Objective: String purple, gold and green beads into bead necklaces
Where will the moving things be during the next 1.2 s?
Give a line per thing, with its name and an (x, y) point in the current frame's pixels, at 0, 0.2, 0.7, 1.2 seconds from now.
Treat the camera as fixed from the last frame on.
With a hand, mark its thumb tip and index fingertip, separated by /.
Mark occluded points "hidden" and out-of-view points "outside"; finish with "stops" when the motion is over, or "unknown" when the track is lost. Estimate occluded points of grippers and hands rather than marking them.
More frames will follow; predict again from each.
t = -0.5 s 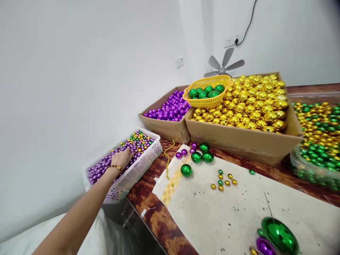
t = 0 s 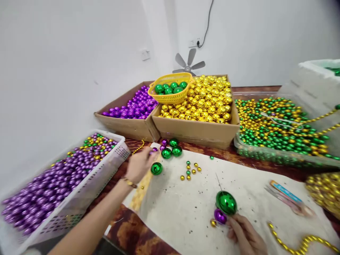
left hand: (155, 153)/(153, 152) (200, 154)/(196, 154) (201, 150)/(200, 151) (202, 157)/(206, 157)
right hand: (232, 220)/(230, 219) (231, 218)/(228, 219) (234, 218)/(229, 222) (236, 217)/(233, 228)

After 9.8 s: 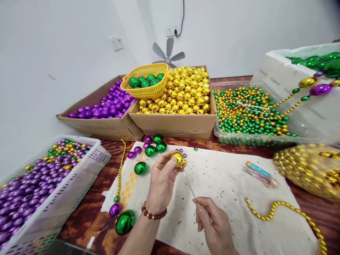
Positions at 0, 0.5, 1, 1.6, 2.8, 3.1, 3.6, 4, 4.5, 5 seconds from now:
long beading needle: (189, 185) hidden hidden (186, 192) (186, 190) (187, 190) (189, 173) (196, 170) (193, 175) (194, 180)
large gold bead: (177, 160) (177, 168) (169, 165) (176, 167) (173, 161) (177, 164) (190, 177) (201, 181) (199, 187) (198, 192)
left hand: (175, 158)/(176, 153) (181, 165)/(178, 159) (175, 164)/(172, 157) (179, 168)/(177, 159) (170, 160)/(173, 153) (175, 164)/(176, 157) (190, 179)/(190, 170) (176, 165)/(178, 162) (175, 156)/(175, 155) (176, 157)/(180, 154)

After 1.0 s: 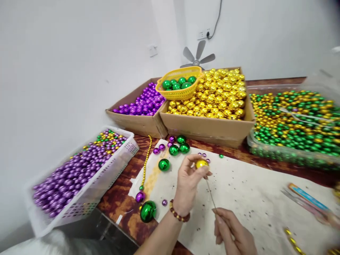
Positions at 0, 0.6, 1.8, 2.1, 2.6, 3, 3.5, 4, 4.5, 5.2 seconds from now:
long beading needle: hidden (213, 198) (211, 196) (213, 196) (217, 178) (224, 177) (219, 181) (221, 188) (220, 190) (216, 189)
large gold bead: (202, 166) (209, 170) (205, 163) (209, 167) (220, 183) (229, 191) (225, 196) (226, 202) (226, 204) (225, 206)
small green bead: hidden hidden hidden hidden hidden hidden hidden (206, 161) (207, 164) (219, 197)
left hand: (208, 166)/(203, 159) (212, 171)/(209, 162) (202, 161)/(204, 155) (207, 166)/(208, 159) (221, 185)/(220, 176) (202, 168)/(204, 165) (200, 158)/(199, 157) (204, 160)/(207, 157) (205, 163)/(207, 161) (213, 176)/(216, 180)

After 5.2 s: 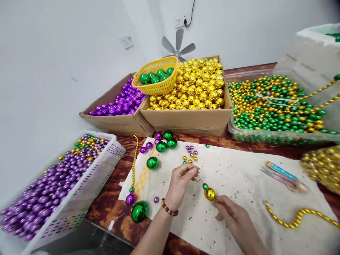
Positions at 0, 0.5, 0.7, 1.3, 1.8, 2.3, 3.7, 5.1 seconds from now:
long beading needle: (201, 180) (203, 175) (211, 171) (207, 174) (203, 178) (198, 181) (201, 190) (198, 195)
large gold bead: (210, 194) hidden hidden hidden hidden (231, 201) stops
small green bead: (205, 186) hidden hidden hidden (222, 193) stops
medium purple bead: (143, 149) (143, 149) (143, 150) (160, 150) (187, 157) (183, 155) (191, 170) (188, 174)
left hand: (196, 169)/(200, 171) (170, 155)/(174, 154) (146, 148)/(144, 147) (162, 155)/(158, 141) (188, 163)/(187, 152) (181, 158)/(179, 148) (192, 174)/(187, 162) (195, 179)/(186, 162)
right hand: (216, 202)/(216, 205) (213, 193)/(209, 190) (217, 191)/(212, 188) (214, 193)/(210, 195) (217, 200)/(211, 202) (211, 203)/(206, 206) (211, 204)/(205, 210) (203, 207)/(198, 214)

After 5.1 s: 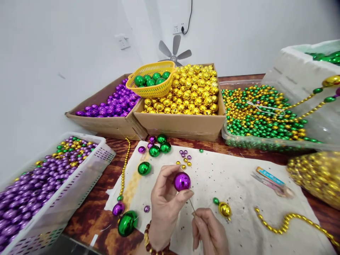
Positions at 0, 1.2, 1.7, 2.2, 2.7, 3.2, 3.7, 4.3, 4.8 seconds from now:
long beading needle: (192, 204) (193, 199) (191, 199) (193, 200) (192, 200) (194, 199) (206, 172) (212, 175) (205, 177)
medium purple bead: (182, 182) (187, 178) (180, 171) (186, 177) (185, 177) (189, 185) (206, 187) (212, 191) (207, 192)
small green bead: (201, 150) (201, 150) (201, 150) (201, 150) (201, 150) (201, 150) (201, 150) (204, 150) (197, 168)
left hand: (190, 189)/(180, 170) (183, 181)/(184, 166) (175, 171)/(177, 161) (183, 180)/(184, 167) (183, 178)/(182, 168) (190, 187)/(187, 175) (188, 159)/(191, 158) (204, 152)/(205, 150) (196, 169)/(199, 166)
right hand: (197, 217)/(191, 225) (199, 213)/(194, 219) (199, 220)/(194, 224) (199, 218)/(193, 221) (197, 218)/(192, 221) (199, 208)/(192, 212) (213, 204)/(207, 201) (220, 206)/(214, 206) (216, 207)/(211, 209)

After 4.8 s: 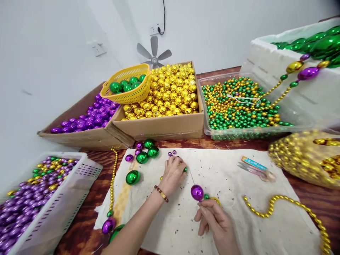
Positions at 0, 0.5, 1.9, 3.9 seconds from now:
long beading needle: (192, 177) (188, 181) (184, 186) hidden
medium purple bead: (197, 192) (194, 195) (186, 190) (159, 224)
small gold bead: hidden hidden (181, 181) (170, 228)
left hand: (184, 170)/(187, 167) (169, 166)/(170, 165) (180, 178)/(183, 177) (137, 187)/(133, 176)
right hand: (203, 207)/(200, 209) (201, 210)/(197, 211) (190, 206)/(187, 208) unknown

